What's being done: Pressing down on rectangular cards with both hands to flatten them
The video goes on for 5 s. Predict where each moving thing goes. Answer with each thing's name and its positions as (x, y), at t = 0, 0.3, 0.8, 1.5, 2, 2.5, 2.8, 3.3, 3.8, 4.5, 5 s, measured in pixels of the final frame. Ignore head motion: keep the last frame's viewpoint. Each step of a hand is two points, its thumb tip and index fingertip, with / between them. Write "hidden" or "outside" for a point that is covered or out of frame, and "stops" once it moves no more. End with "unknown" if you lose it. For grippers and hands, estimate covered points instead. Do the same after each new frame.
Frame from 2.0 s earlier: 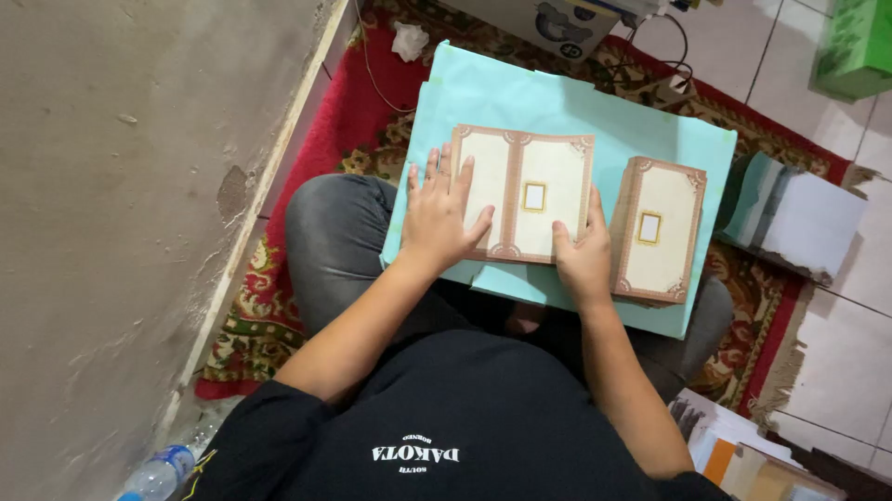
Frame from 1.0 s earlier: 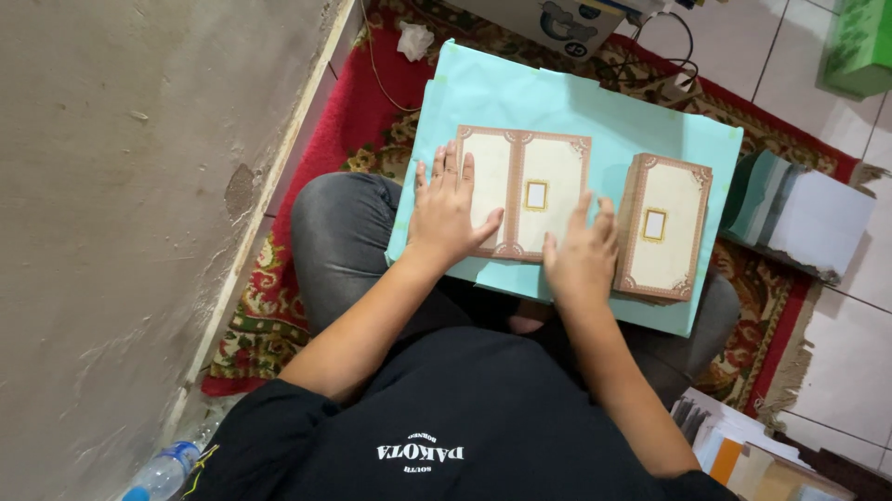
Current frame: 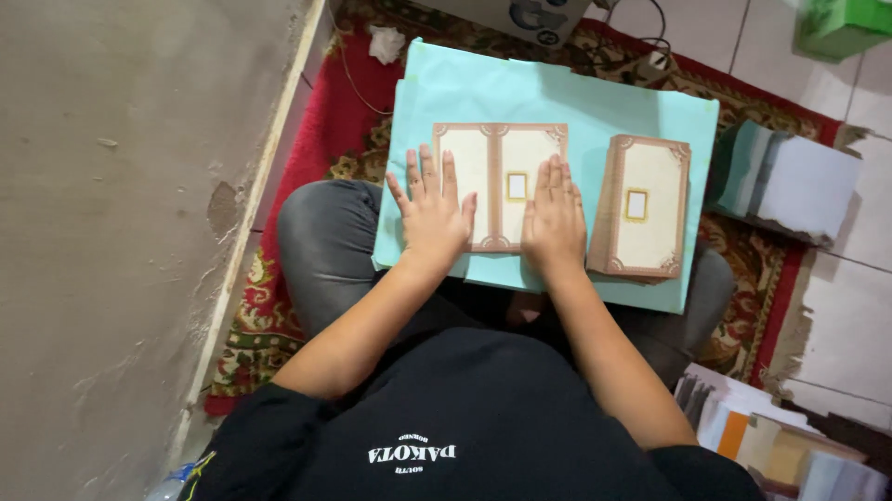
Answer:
cream folding card with brown border: (649, 206) (649, 206) (649, 206) (649, 206) (649, 206) (649, 206) (649, 206) (659, 208) (509, 184) stops
left hand: (475, 197)/(447, 154) (509, 160)/(505, 120) (501, 190)/(505, 149) (506, 175)/(508, 138) (497, 206)/(502, 167) (492, 219)/(499, 175) (493, 218)/(502, 175) (487, 221)/(497, 178) (359, 165)/(401, 139) (486, 212)/(453, 158) (486, 213)/(451, 157)
right hand: (529, 206)/(543, 165) (528, 205)/(543, 165) (526, 205)/(542, 165) (528, 203)/(543, 164) (527, 203)/(542, 165) (528, 207)/(541, 169) (613, 224)/(636, 207) (639, 247)/(705, 228) (572, 202)/(582, 176) (554, 210)/(579, 174) (550, 208)/(576, 173)

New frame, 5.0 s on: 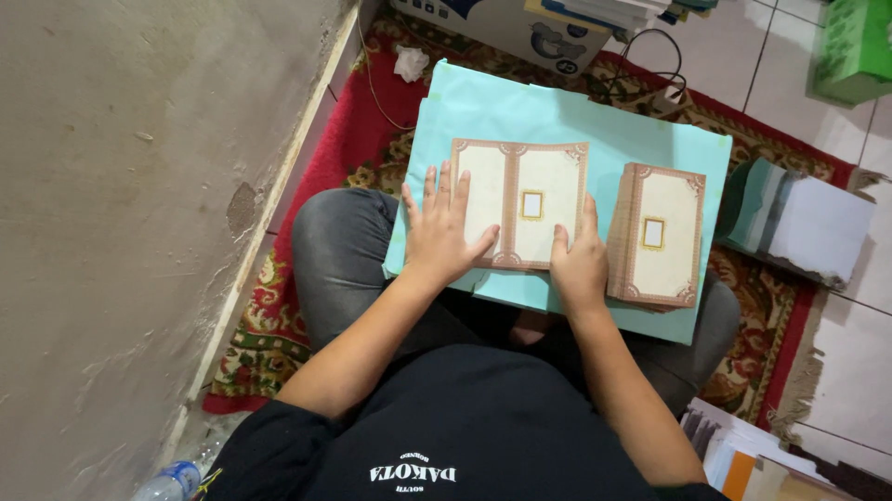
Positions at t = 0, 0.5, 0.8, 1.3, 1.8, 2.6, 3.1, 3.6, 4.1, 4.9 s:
left hand: (497, 230)/(466, 174) (497, 231)/(465, 175) (495, 234)/(467, 176) (491, 230)/(469, 175) (492, 230)/(468, 176) (488, 228)/(466, 175) (488, 227)/(467, 176) (506, 216)/(506, 178) (521, 234)/(523, 195) (489, 222)/(493, 181)
right hand: (560, 229)/(588, 197) (550, 237)/(584, 195) (503, 226)/(503, 184) (507, 210)/(501, 171) (502, 229)/(498, 192) (505, 180)/(506, 140) (506, 198)/(504, 161) (548, 209)/(569, 175) stops

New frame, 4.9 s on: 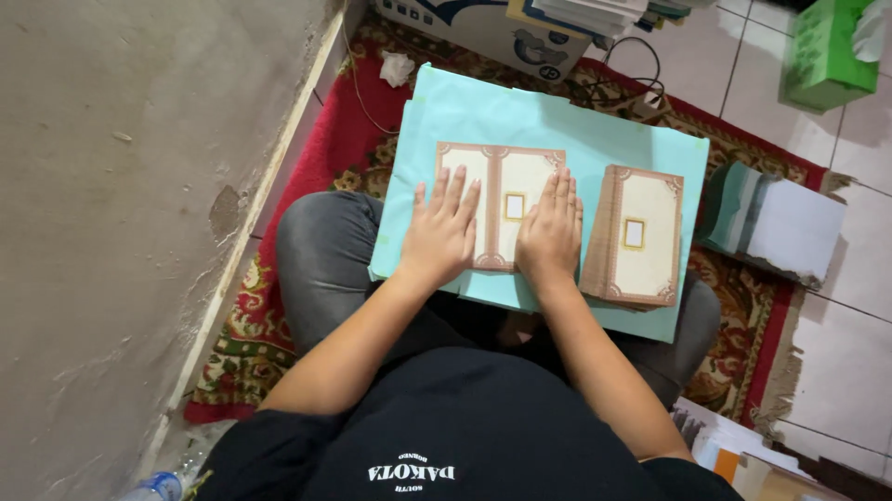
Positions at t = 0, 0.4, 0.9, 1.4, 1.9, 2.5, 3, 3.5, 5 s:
cream folding card with brown border: (647, 235) (647, 235) (647, 235) (647, 235) (647, 235) (647, 235) (647, 235) (645, 234) (501, 203)
left hand: (476, 222)/(479, 182) (473, 223)/(477, 181) (472, 220)/(473, 178) (481, 219)/(481, 177) (512, 212)/(506, 168) (519, 177)/(506, 134) (496, 244)/(502, 203) (496, 247)/(504, 205) (481, 228)/(453, 175)
right hand: (533, 211)/(553, 176) (488, 211)/(479, 171) (486, 237)/(481, 197) (528, 207)/(546, 171) (529, 213)/(549, 178) (529, 212)/(550, 177) (550, 237)/(565, 201) (620, 260)/(688, 246) (539, 223)/(573, 186)

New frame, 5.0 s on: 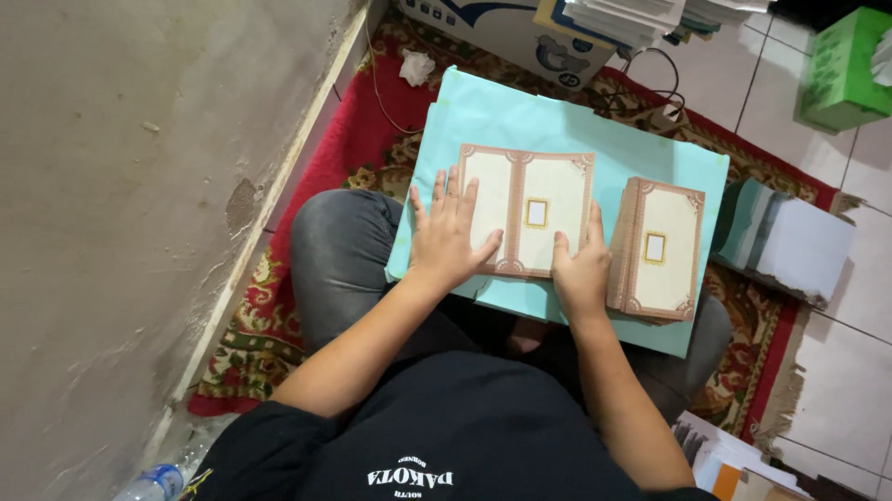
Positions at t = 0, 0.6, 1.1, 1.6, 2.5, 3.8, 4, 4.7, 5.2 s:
left hand: (500, 235)/(475, 181) (503, 238)/(474, 181) (503, 241)/(472, 181) (502, 243)/(472, 181) (522, 203)/(522, 166) (491, 220)/(492, 179) (489, 220)/(491, 178) (497, 218)/(492, 179) (533, 177)/(522, 133)
right hand: (559, 234)/(594, 199) (562, 235)/(596, 203) (556, 243)/(599, 203) (511, 257)/(506, 212) (542, 212)/(562, 178) (505, 183)/(505, 146) (500, 208)/(507, 168) (546, 214)/(577, 179) (545, 215)/(575, 182)

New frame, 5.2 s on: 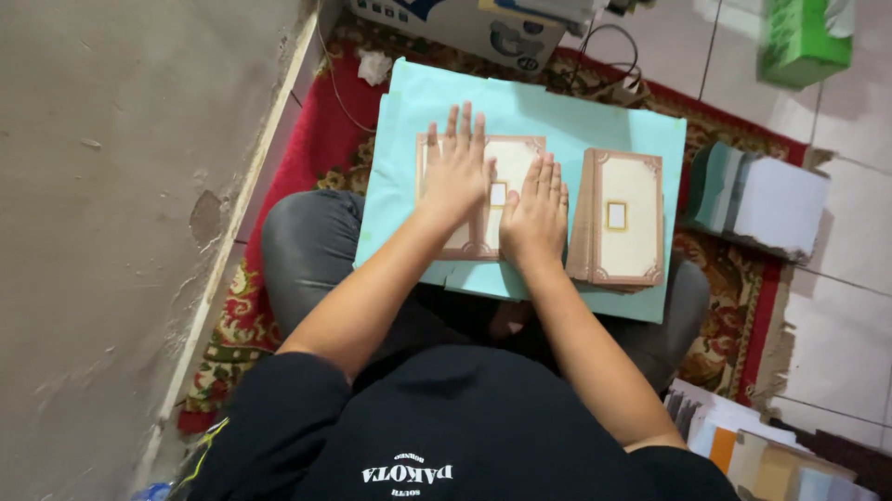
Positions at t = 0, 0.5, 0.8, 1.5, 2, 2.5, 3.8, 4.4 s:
cream folding card with brown border: (629, 217) (629, 217) (629, 217) (631, 217) (605, 211) (483, 194) stops
left hand: (495, 160)/(480, 117) (503, 146)/(488, 104) (492, 219)/(486, 176) (482, 236)/(486, 195) (446, 221)/(462, 193) (428, 197)/(411, 165) (459, 223)/(430, 166) (445, 211)/(428, 166)
right hand: (511, 197)/(537, 161) (512, 196)/(540, 159) (512, 196)/(537, 160) (613, 250)/(684, 234) (595, 261)/(618, 257) (530, 221)/(556, 186) (471, 216)/(463, 179) (478, 176)/(468, 138)

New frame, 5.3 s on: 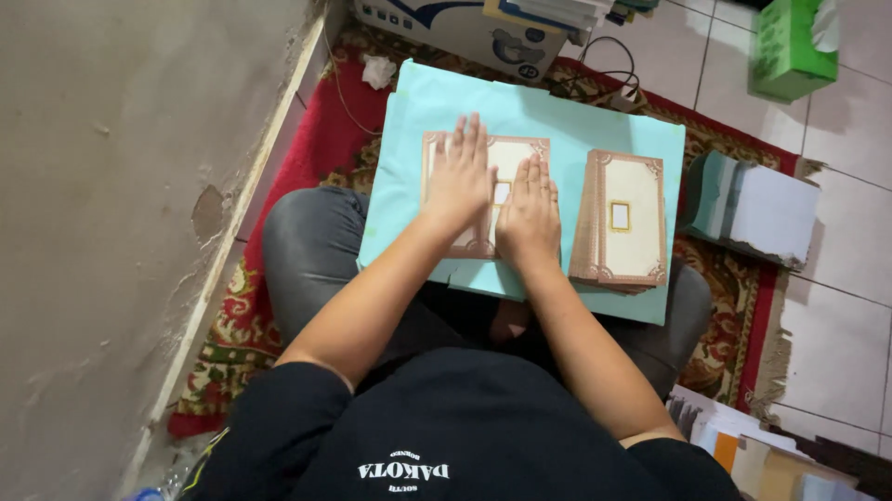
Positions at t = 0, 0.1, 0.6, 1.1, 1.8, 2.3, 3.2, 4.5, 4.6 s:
cream folding card with brown border: (633, 217) (633, 217) (633, 217) (633, 217) (633, 217) (630, 216) (500, 188) (487, 193) (487, 193)
left hand: (497, 169)/(483, 127) (493, 207)/(485, 164) (502, 150)/(496, 110) (482, 230)/(491, 192) (462, 190)/(464, 153) (457, 194)/(454, 157) (376, 163)/(391, 136) (473, 201)/(446, 154) (473, 203)/(447, 153)
right hand: (510, 198)/(524, 164) (509, 198)/(523, 162) (509, 199)/(525, 163) (502, 198)/(523, 161) (467, 205)/(473, 164) (623, 245)/(689, 228) (539, 211)/(574, 179) (487, 228)/(481, 183) (490, 228)/(480, 182)

